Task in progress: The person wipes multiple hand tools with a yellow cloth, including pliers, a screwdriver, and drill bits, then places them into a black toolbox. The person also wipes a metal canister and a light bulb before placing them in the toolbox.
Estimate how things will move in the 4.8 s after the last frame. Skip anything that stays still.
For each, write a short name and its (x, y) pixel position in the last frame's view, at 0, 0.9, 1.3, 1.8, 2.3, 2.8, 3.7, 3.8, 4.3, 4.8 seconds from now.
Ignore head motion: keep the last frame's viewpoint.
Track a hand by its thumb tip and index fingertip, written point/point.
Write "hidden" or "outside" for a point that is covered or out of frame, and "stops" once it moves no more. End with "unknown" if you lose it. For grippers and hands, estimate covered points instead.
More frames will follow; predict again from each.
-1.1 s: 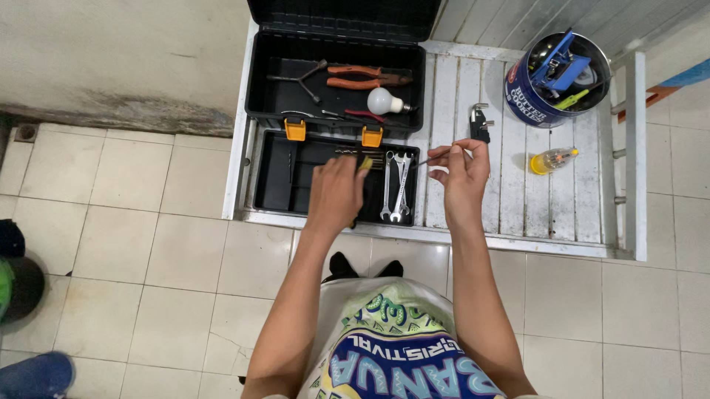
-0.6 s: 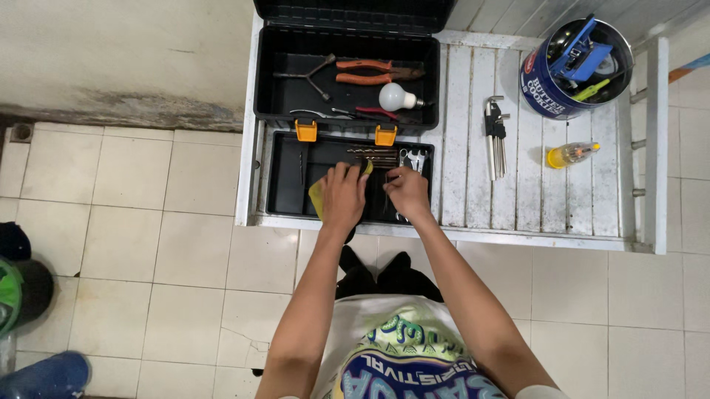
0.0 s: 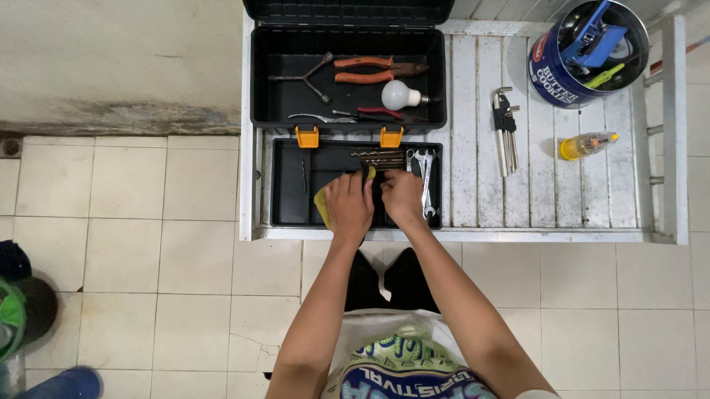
right hand: (385, 183)/(386, 175) (392, 197)/(388, 182) (385, 192)/(385, 187) (386, 194)/(385, 183) (384, 193)/(386, 186) (386, 190)/(389, 183) (402, 189)/(403, 185) (401, 193)/(403, 187) (390, 198)/(394, 193) (389, 197)/(395, 197)

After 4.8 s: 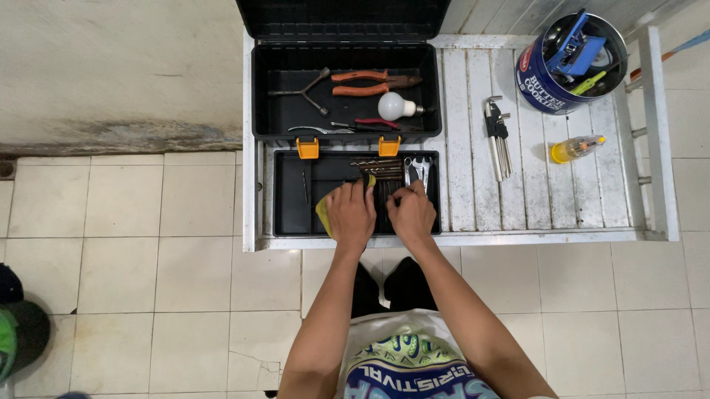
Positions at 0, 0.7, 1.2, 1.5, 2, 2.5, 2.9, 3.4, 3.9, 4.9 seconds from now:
yellow cloth with black trim: (324, 211) (335, 208) (474, 139) (524, 121) (560, 70) (552, 85) (550, 85) (546, 91) (516, 95) (318, 140)
lime-green screwdriver: (588, 83) (588, 83) (588, 83) (588, 83) (588, 83) (588, 83) (585, 81) (587, 69) (518, 91) (375, 137)
left hand: (371, 189)/(363, 182) (383, 189)/(377, 178) (471, 131)/(465, 131) (527, 107)/(519, 112) (560, 62)/(553, 70) (551, 76)/(542, 87) (546, 77)/(544, 86) (532, 80)/(536, 91) (545, 112)/(531, 96) (297, 123)/(290, 118)
right hand: (389, 199)/(395, 199) (419, 187)/(415, 180) (481, 147)/(489, 103) (526, 119)/(533, 85) (598, 84)/(594, 75) (586, 88)/(569, 81) (602, 86)/(589, 75) (583, 83)/(590, 74) (513, 128)/(500, 119) (399, 152)/(385, 141)

